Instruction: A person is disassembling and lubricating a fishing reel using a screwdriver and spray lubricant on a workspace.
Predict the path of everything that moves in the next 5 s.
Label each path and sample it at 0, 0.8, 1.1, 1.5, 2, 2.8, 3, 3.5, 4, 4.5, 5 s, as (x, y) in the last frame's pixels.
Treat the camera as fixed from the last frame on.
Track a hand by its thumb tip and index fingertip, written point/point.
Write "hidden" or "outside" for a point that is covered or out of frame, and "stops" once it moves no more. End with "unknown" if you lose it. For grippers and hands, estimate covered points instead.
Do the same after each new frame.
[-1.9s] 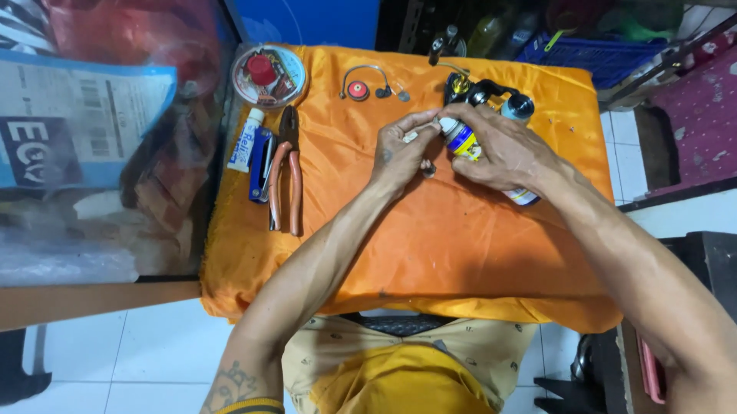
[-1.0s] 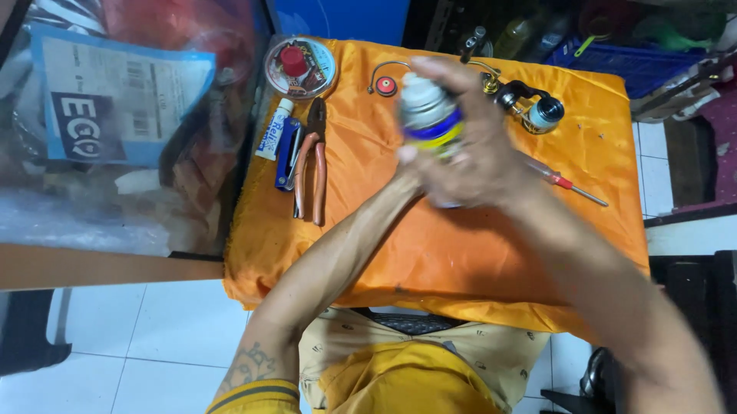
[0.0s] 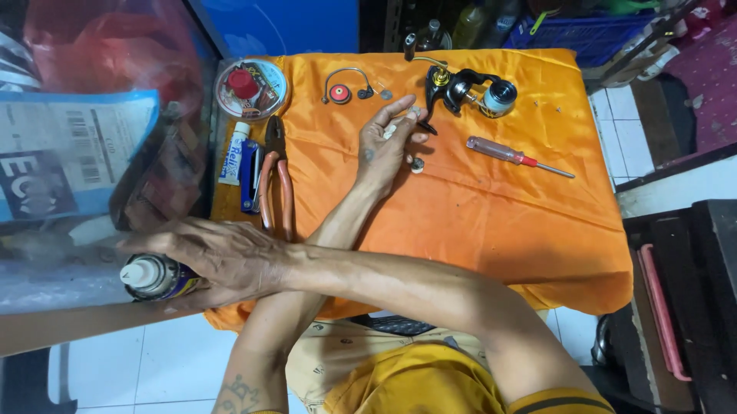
blue and yellow lubricant spray can: (179, 274) (183, 259) stops
screwdriver with clear and red handle: (518, 158) (518, 158) (519, 151) (542, 120) (504, 95) (489, 144) (487, 145) (487, 148) stops
left hand: (414, 114)/(413, 97) (423, 116)/(420, 100) (421, 113)/(420, 94) (427, 120)/(423, 100) (423, 118)/(418, 101) (423, 119)/(423, 98) stops
right hand: (161, 296)/(140, 229) (427, 174)/(429, 155) (541, 171)/(540, 152) (535, 142)/(532, 133) (444, 105)/(447, 97) (437, 128)/(442, 123) stops

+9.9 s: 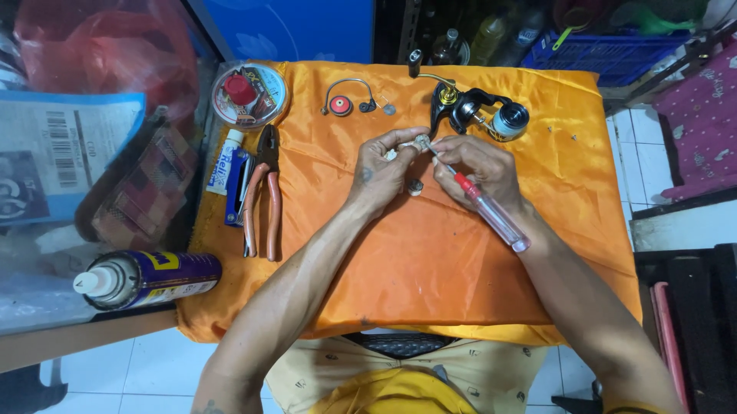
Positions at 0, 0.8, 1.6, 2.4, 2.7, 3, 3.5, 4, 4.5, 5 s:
screwdriver with clear and red handle: (477, 198) (474, 200) (473, 201) (477, 198) (481, 195) (487, 188) stops

